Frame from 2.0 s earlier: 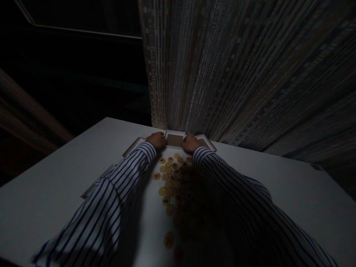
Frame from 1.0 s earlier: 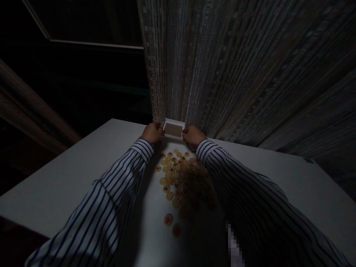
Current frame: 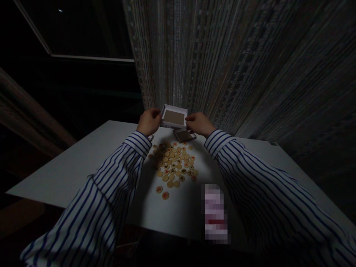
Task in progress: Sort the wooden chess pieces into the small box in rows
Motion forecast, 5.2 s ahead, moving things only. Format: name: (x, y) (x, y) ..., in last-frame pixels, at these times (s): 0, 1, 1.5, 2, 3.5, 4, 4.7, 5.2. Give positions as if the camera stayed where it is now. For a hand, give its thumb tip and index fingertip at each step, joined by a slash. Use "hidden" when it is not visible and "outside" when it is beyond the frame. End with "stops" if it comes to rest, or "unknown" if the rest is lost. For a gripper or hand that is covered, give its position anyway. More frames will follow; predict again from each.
small white cardboard box with brown bottom: (174, 117) (199, 125) (208, 133) (213, 142) (217, 157) (218, 162) (216, 167) (216, 169)
left hand: (160, 116)/(161, 112) (186, 126)/(188, 124) (196, 137)/(197, 132) unknown
right hand: (186, 124)/(183, 124) (215, 136)/(209, 131) (227, 146)/(219, 140) (231, 155)/(225, 147) (235, 173)/(231, 166) (234, 176)/(230, 168) (231, 179)/(225, 172) (231, 180)/(225, 175)

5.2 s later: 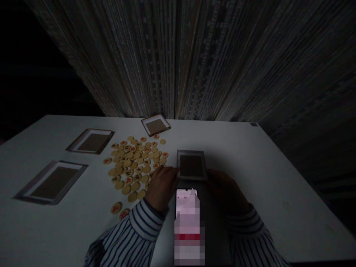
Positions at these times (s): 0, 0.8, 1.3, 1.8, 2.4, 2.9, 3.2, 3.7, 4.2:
left hand: (177, 178)/(179, 170) (177, 179)/(180, 170) (178, 178)/(179, 169) (174, 175)/(176, 168) (140, 196)/(144, 187) (98, 210)/(104, 199) (91, 209)/(99, 201) (97, 210)/(105, 201) (111, 215)/(114, 203)
right hand: (207, 179)/(201, 171) (209, 179)/(203, 173) (209, 177)/(205, 169) (213, 173)/(209, 171) (215, 172)/(211, 170) (215, 173)/(212, 168) (215, 173)/(212, 167) (202, 177)/(200, 171) (176, 181)/(174, 176)

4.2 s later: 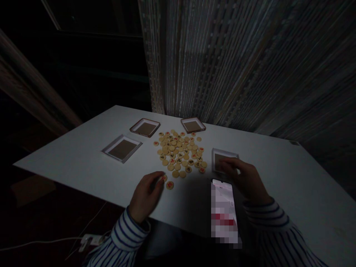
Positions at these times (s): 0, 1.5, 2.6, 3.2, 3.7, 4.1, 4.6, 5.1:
round wooden chess piece with red character: (165, 178) (163, 178) (163, 161) (171, 167) (172, 168) (173, 170) (179, 168) (180, 167)
left hand: (162, 180)/(162, 174) (163, 181)/(166, 173) (166, 164)/(162, 156) (170, 171)/(168, 160) (170, 171)/(167, 164) (170, 171)/(166, 164) (172, 193)/(171, 179) (171, 183)/(172, 175)
right hand: (222, 165)/(218, 163) (177, 180)/(176, 179) (181, 178)/(178, 176) (178, 170)/(171, 168) (174, 171)/(171, 168) (175, 171)/(171, 169) (179, 169)/(182, 170) (180, 168)/(183, 171)

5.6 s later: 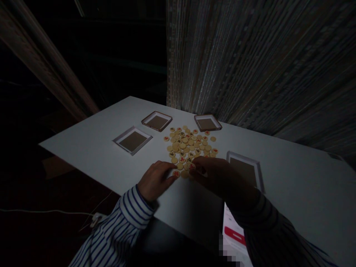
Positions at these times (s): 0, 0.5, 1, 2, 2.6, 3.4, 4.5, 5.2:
round wooden chess piece with red character: (192, 167) (191, 164) (206, 163) (254, 168) (269, 166) (269, 169) (262, 174) (261, 178)
left hand: (177, 175)/(178, 169) (189, 162)/(191, 161) (206, 161)/(204, 157) (252, 166)/(252, 163) (238, 172)/(241, 173) (235, 182)/(237, 182) (233, 180)/(234, 183) (232, 180)/(234, 184)
right hand: (193, 169)/(196, 172) (191, 167)/(191, 165) (209, 170)/(202, 160) (254, 175)/(252, 164) (268, 172)/(268, 161) (270, 174)/(268, 166) (264, 181)/(259, 175) (263, 182)/(257, 177)

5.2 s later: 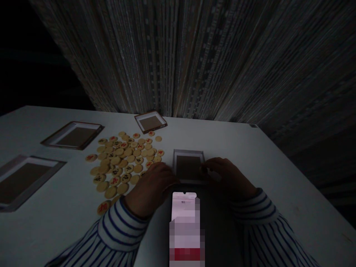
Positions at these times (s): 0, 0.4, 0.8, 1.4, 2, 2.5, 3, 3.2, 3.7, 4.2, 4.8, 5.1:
right hand: (205, 173)/(200, 169) (204, 174)/(200, 172) (203, 177)/(198, 174) (201, 179)/(196, 177) (205, 177)/(198, 175) (205, 179)/(195, 177) (205, 180)/(197, 179) stops

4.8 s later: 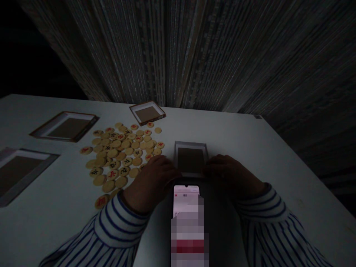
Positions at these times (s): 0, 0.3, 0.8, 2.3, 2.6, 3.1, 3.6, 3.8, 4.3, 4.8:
left hand: (178, 179)/(182, 179) (178, 179)/(182, 179) (178, 179)/(182, 179) (178, 178)/(182, 175) (178, 179)/(182, 176) (175, 169)/(178, 167) (162, 154)/(164, 153) (160, 151)/(160, 151) (123, 132)/(126, 131) (72, 124)/(83, 123)
right hand: (211, 173)/(201, 173) (210, 173)/(201, 173) (211, 174)/(201, 173) (212, 165)/(204, 158) (211, 165)/(204, 158) (215, 159)/(210, 157) (217, 153)/(218, 160) (218, 152)/(217, 159) (220, 151)/(216, 153) (215, 147)/(213, 147)

